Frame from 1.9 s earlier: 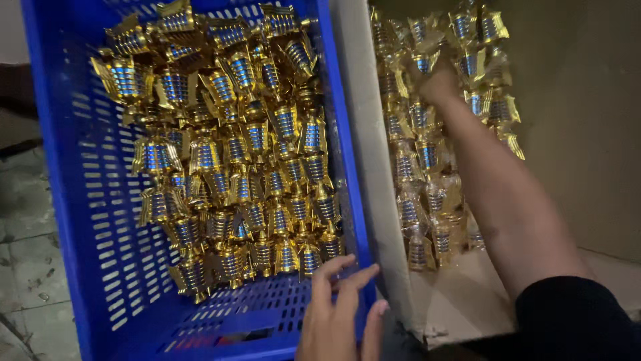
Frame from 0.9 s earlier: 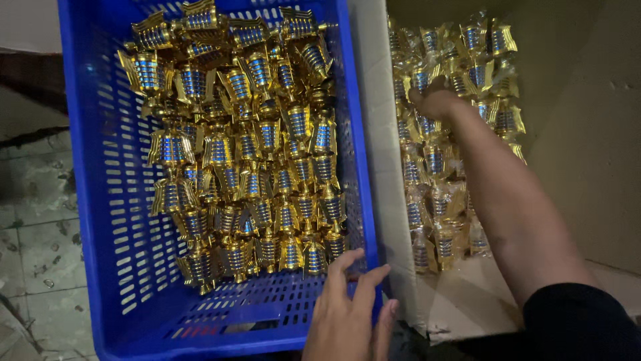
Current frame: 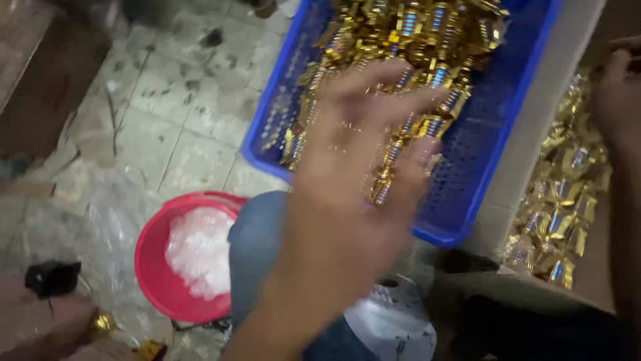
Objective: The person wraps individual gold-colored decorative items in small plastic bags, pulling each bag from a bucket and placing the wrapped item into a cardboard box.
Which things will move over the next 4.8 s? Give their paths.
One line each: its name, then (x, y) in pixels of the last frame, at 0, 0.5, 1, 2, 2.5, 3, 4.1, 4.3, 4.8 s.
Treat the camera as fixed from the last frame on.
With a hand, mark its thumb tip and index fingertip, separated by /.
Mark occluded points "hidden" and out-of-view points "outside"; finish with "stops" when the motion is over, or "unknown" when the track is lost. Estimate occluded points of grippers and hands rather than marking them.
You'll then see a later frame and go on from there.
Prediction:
gold winged ornament: hidden hidden (339, 102) (501, 207) (609, 247) (527, 240) (565, 286) (552, 239) (518, 200)
small clear plastic bag: hidden hidden (184, 258) (210, 211) (561, 170) (504, 205) (487, 155) (484, 155) (518, 162)
left hand: (414, 142)/(425, 96) (232, 277)/(206, 253) (209, 252)/(170, 249) (229, 228)/(187, 191) (499, 159)/(486, 138) (502, 183)/(510, 187) (423, 156)/(463, 118) (420, 155)/(462, 116) (465, 203)/(526, 146)
right hand: (612, 54)/(600, 50) (320, 147)/(312, 111) (322, 105)/(349, 116) (478, 159)/(469, 119) (636, 191)/(612, 191) (504, 231)/(502, 197) (539, 311)/(508, 268) (536, 255)/(527, 198) (489, 216)/(527, 166)

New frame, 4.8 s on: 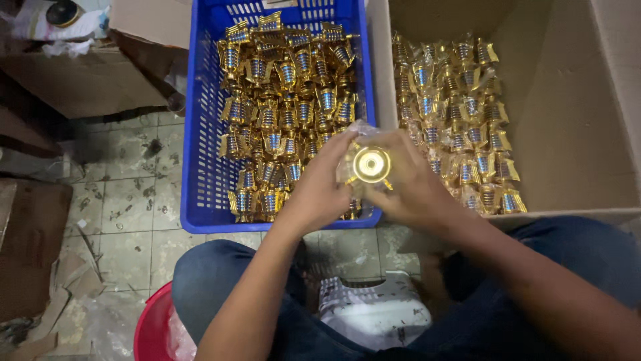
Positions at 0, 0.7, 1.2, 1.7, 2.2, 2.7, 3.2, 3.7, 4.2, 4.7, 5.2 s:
gold winged ornament: (372, 166) (334, 153) (358, 171) (360, 165) (392, 178) (398, 173) (387, 173) (398, 168) (391, 170) (394, 178) (394, 178)
small clear plastic bag: (363, 140) (336, 147) (350, 154) (361, 149) (421, 170) (393, 139) (386, 134) (411, 139) (389, 145) (391, 161) (393, 166)
left hand: (344, 186)/(362, 127) (309, 149)/(325, 123) (301, 142)/(301, 125) (300, 119)/(312, 145) (408, 237)/(400, 115) (376, 147)/(392, 137) (393, 182)/(383, 145) (417, 184)/(388, 109) (339, 118)/(367, 123) (352, 135)/(372, 131) (378, 136)/(407, 138)
right hand: (364, 187)/(359, 142) (351, 185)/(356, 154) (390, 164)/(398, 145) (432, 116)/(422, 117) (455, 101)/(429, 102) (428, 127)/(416, 101) (403, 140)/(372, 136) (443, 111)/(415, 107) (437, 107)/(415, 111) (427, 113)/(425, 125) (398, 143)/(382, 126)

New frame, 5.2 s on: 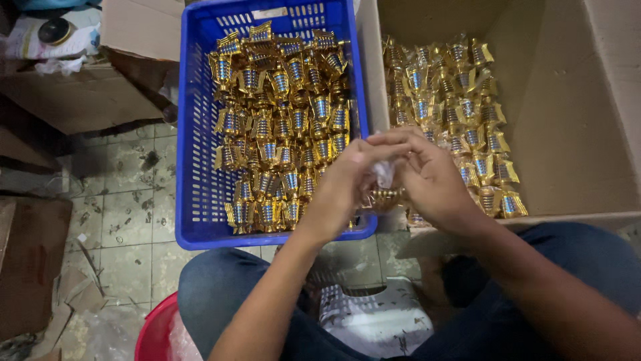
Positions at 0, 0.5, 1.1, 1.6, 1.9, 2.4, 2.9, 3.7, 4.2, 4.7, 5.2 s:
gold winged ornament: (385, 195) (378, 199) (369, 197) (372, 180) (370, 182) (372, 190) (366, 171) (374, 161) (419, 25) (415, 55) (413, 49)
small clear plastic bag: (384, 183) (378, 185) (369, 186) (371, 171) (372, 175) (369, 185) (364, 163) (370, 154) (420, 20) (416, 53) (414, 45)
left hand: (366, 154)/(396, 154) (380, 164)/(372, 161) (373, 162)/(360, 171) (365, 159)/(357, 168) (365, 159)/(364, 160) (364, 159)/(362, 164) (334, 133)/(333, 141) (337, 133)/(339, 149) (366, 174)/(374, 169) (358, 213)/(367, 208) (365, 196)/(368, 191)
right hand: (387, 158)/(370, 143) (386, 177)/(379, 152) (372, 183)/(361, 153) (383, 163)/(362, 135) (384, 170)/(373, 133) (372, 164)/(373, 163) (390, 145)/(387, 142) (363, 169)/(354, 137) (423, 5)/(432, 4) (418, 41)/(424, 55) (418, 41)/(424, 50)

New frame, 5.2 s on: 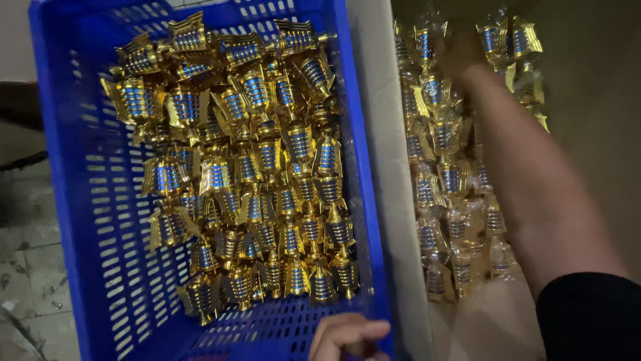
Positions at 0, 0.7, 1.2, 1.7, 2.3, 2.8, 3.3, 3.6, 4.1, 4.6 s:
gold winged ornament: (426, 43) (426, 59) stops
small clear plastic bag: (428, 36) (426, 52) stops
gold winged ornament: hidden hidden hidden (252, 195) (420, 239) outside outside outside outside outside
right hand: (434, 31)/(440, 41) outside/(458, 313) (264, 244)/(249, 212) (259, 235)/(254, 211) (406, 229)/(385, 193) outside (495, 345)/(451, 338) outside/(469, 360) outside outside

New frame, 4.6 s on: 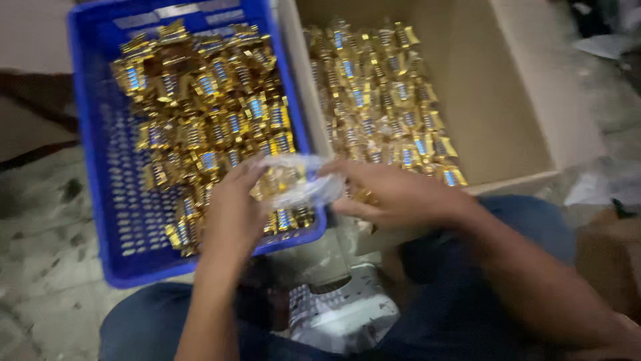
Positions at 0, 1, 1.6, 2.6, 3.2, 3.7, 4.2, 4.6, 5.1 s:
gold winged ornament: (365, 199) (342, 148) (318, 178) (291, 186) (301, 193) (277, 240) (306, 227) (315, 231) (336, 229)
small clear plastic bag: (298, 180) (317, 187) (313, 156) (286, 174) (294, 179) (281, 209) (296, 202) (306, 206) (327, 205)
left hand: (253, 198)/(269, 174) (297, 200)/(298, 151) (298, 201)/(299, 155) (239, 171)/(247, 169) (248, 183)/(240, 155) (251, 211)/(207, 204) (252, 207)/(295, 164) (257, 188)/(268, 211) (289, 181)/(321, 192)
right hand: (337, 207)/(325, 175) (342, 183)/(336, 113) (318, 185)/(316, 166) (314, 196)/(322, 177) (348, 163)/(340, 148) (316, 186)/(278, 174) (346, 152)/(302, 160) (340, 154)/(315, 179) (344, 172)/(313, 168)

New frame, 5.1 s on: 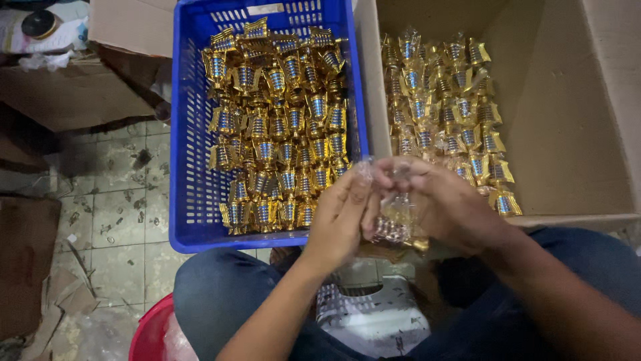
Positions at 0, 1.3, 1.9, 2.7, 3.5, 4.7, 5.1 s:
gold winged ornament: (398, 232) (396, 218) (381, 211) (384, 201) (370, 199) (413, 206) (467, 138)
small clear plastic bag: (392, 207) (388, 201) (373, 192) (383, 188) (365, 195) (424, 203) (464, 135)
left hand: (365, 178)/(390, 193) (393, 194)/(367, 210) (385, 184)/(363, 194) (382, 181)/(360, 184) (331, 166)/(323, 181) (407, 226)/(408, 184) (381, 186)/(373, 150)
right hand: (411, 178)/(380, 170) (390, 182)/(383, 182) (379, 184)/(370, 179) (384, 188)/(389, 174) (383, 213)/(381, 169) (435, 238)/(400, 161) (452, 160)/(469, 141)

